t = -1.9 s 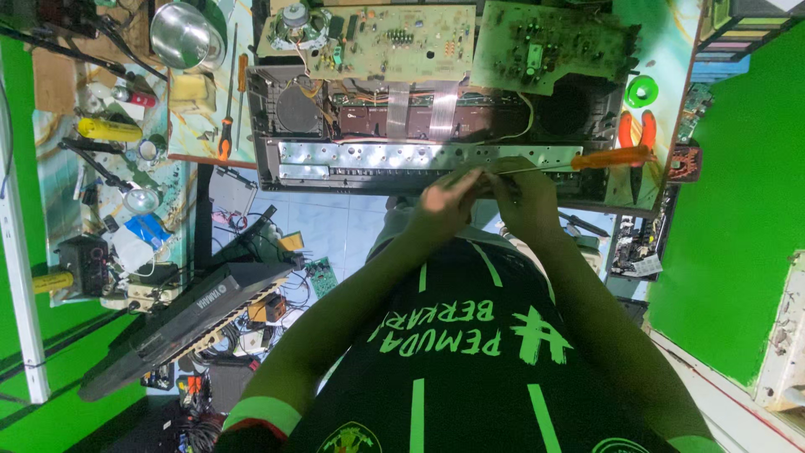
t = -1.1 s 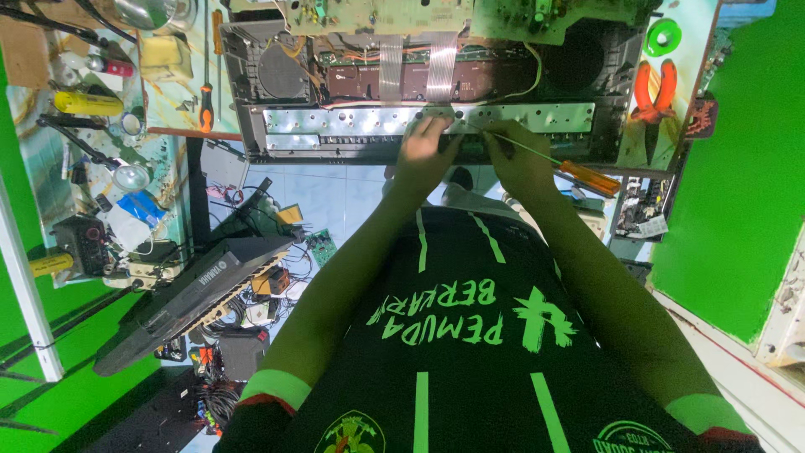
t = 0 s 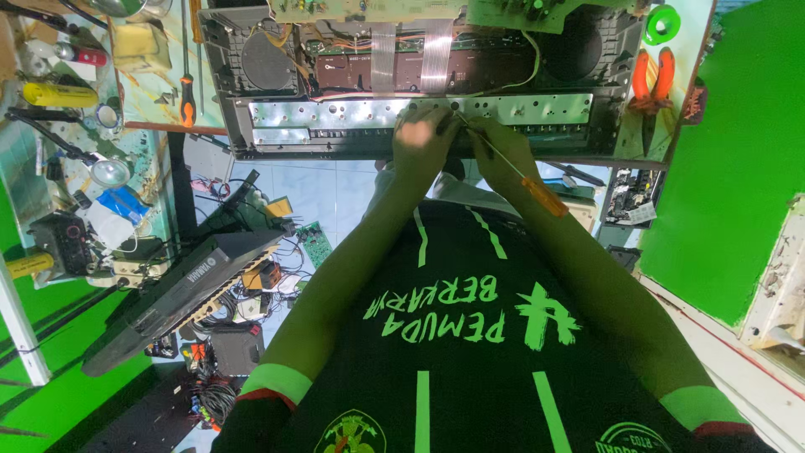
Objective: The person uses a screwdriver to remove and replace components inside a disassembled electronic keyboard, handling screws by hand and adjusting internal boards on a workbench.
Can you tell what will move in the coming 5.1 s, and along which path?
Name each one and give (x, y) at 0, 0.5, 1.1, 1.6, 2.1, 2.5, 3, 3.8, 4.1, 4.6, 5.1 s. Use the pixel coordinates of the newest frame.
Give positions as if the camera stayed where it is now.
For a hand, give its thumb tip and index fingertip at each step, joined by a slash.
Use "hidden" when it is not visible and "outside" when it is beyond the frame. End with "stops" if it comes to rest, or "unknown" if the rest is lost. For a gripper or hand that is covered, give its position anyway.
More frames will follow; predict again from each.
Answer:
long screwdriver with translucent orange handle: (521, 176) (521, 176) (521, 176) (519, 178) (502, 133) (511, 117) (495, 125) hidden hidden (454, 138) (474, 128)
left hand: (459, 121)/(449, 113) (457, 123)/(449, 112) (461, 119)/(449, 108) (460, 117)/(449, 107) (454, 119)/(447, 107) (435, 117)/(441, 103) (491, 154)/(491, 130) (460, 158)/(465, 152) (463, 157)/(470, 148) (455, 138)/(470, 119) (458, 142)/(481, 114)
right hand: (474, 137)/(472, 129) (473, 136)/(473, 126) (471, 135)/(471, 128) (472, 135)/(474, 128) (469, 127)/(471, 126) (469, 117)/(470, 119) (465, 130)/(461, 127) (495, 174)/(467, 141) (489, 177)/(467, 146) (465, 157)/(457, 117) (456, 138)/(467, 122)

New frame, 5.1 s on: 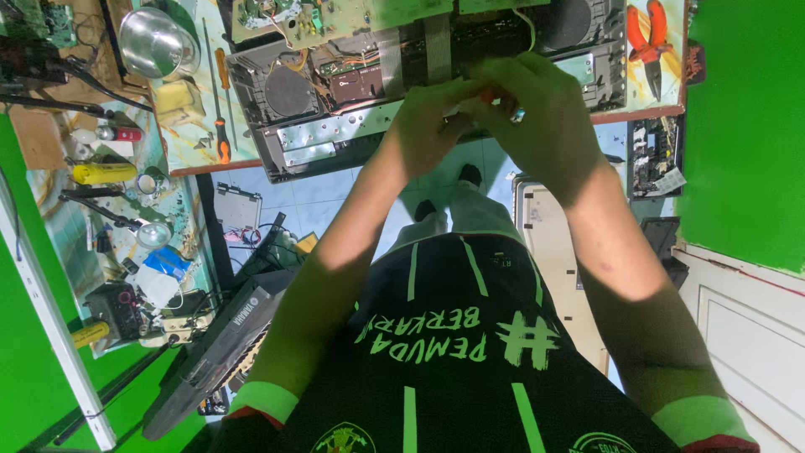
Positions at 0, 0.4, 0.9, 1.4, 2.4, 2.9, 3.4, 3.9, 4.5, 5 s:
left hand: (474, 118)/(492, 86) (476, 125)/(490, 99) (474, 124)/(477, 110) (480, 120)/(484, 96) (487, 122)/(486, 108) (490, 113)/(493, 85) (482, 110)/(486, 95) (490, 105)/(482, 71) (497, 114)/(496, 89) (483, 116)/(489, 93)
right hand: (473, 109)/(481, 90) (475, 116)/(484, 90) (488, 118)/(494, 93) (480, 118)/(486, 86) (485, 111)/(503, 90) (498, 115)/(510, 84) (477, 102)/(487, 87) (486, 107)/(484, 80) (509, 114)/(478, 97) (481, 123)/(478, 91)

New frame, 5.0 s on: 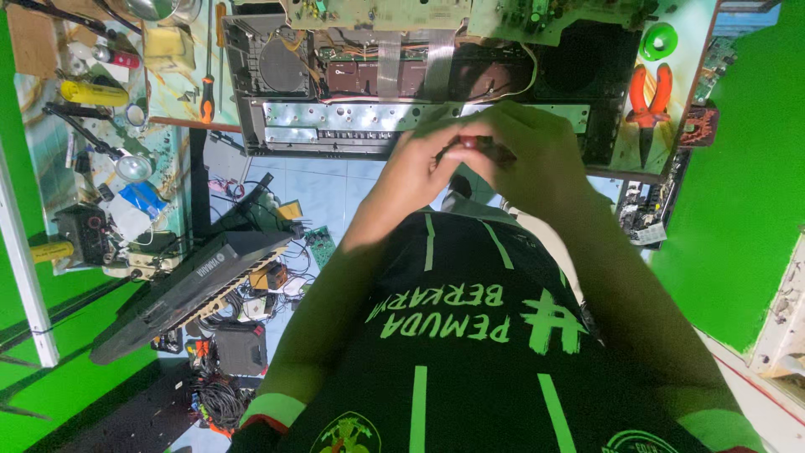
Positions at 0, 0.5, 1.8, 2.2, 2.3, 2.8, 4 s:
long screwdriver with translucent orange handle: (468, 142) (456, 138) (468, 129) (463, 118) (468, 128) (461, 118) (466, 123)
right hand: (456, 154)/(460, 123) (450, 143)/(452, 127) (467, 135)/(466, 117) (452, 119)/(465, 101) (458, 144)/(456, 113) (462, 118)/(466, 107) (473, 135)/(459, 106)

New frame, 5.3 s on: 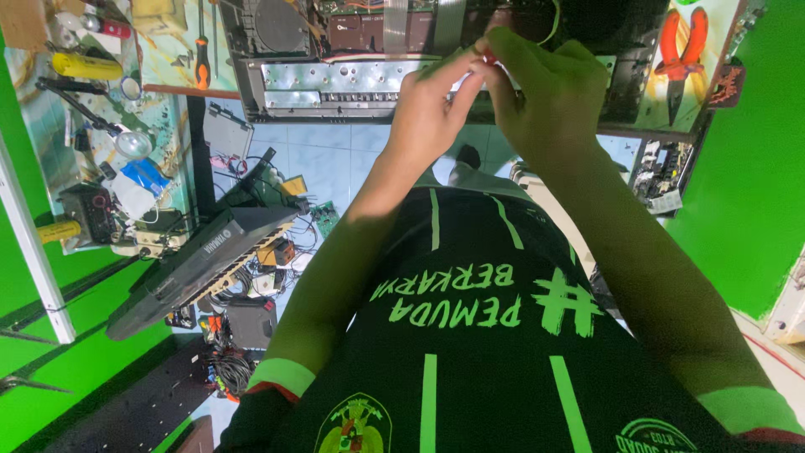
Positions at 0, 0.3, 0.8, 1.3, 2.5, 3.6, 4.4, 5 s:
long screwdriver with translucent orange handle: (485, 58) (488, 59) (435, 87) (445, 91) hidden hidden hidden hidden
left hand: (480, 78)/(485, 50) (481, 70)/(482, 56) (446, 93)/(455, 75) (456, 95)/(464, 80) (390, 102)/(380, 85) (265, 160)/(270, 165) (120, 209)/(91, 194) (79, 99)/(90, 114)
right hand: (484, 60)/(493, 50) (492, 70)/(501, 46) (474, 108)/(481, 81) (471, 111)/(477, 86) (500, 106)/(501, 91) (329, 124)/(328, 120) (140, 130)/(122, 114) (104, 36)/(121, 43)

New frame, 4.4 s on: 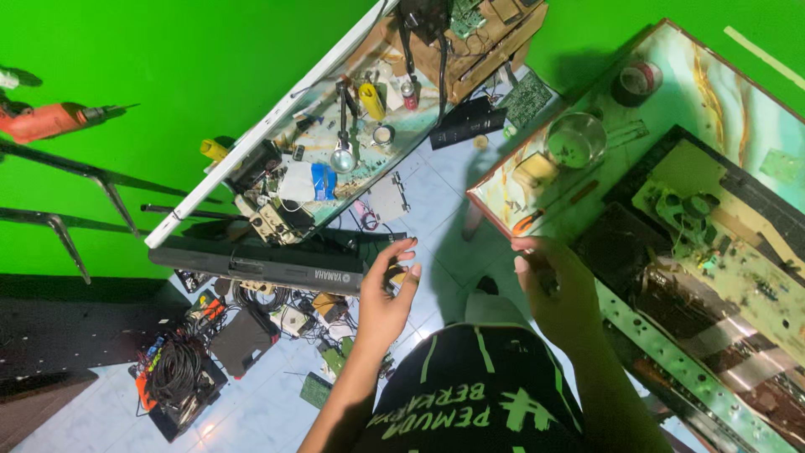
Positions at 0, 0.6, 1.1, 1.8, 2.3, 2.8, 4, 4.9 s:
left hand: (418, 268)/(410, 241) (459, 182)/(450, 192) (493, 111)/(501, 102) (557, 71)/(565, 69) (589, 31)/(593, 31) (594, 71)/(638, 49) (573, 105)/(623, 114) (582, 101)/(630, 110)
right hand: (520, 261)/(520, 243) (540, 188)/(541, 197) (552, 160)/(555, 153) (592, 127)/(600, 126) (602, 91)/(610, 98) (611, 110)/(620, 114) (573, 117)/(585, 130) (576, 140)/(576, 147)

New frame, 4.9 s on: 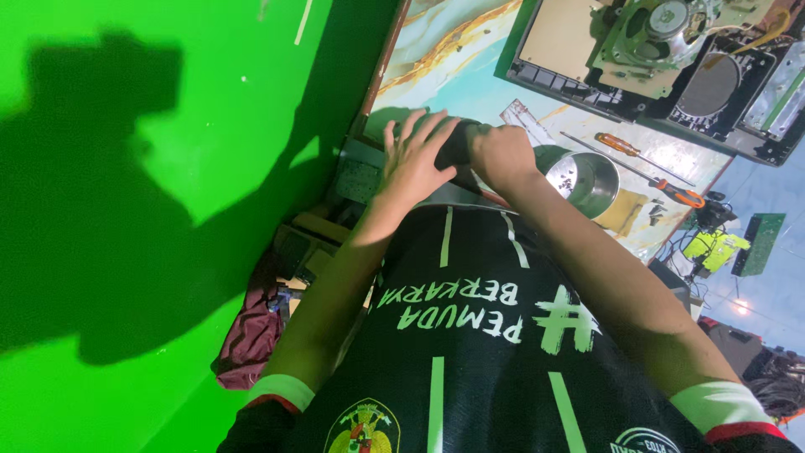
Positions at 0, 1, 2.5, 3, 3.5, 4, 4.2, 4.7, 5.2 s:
small bunch of screws: hidden hidden (496, 156) (668, 210) outside outside outside outside outside
left hand: (452, 172)/(453, 119) (438, 126)/(432, 135) (440, 84)/(531, 83) (661, 130)/(756, 159) outside outside outside outside outside
right hand: (478, 152)/(483, 147) (475, 151)/(478, 153) (550, 164)/(556, 159) (704, 245)/(713, 228) outside outside outside outside outside

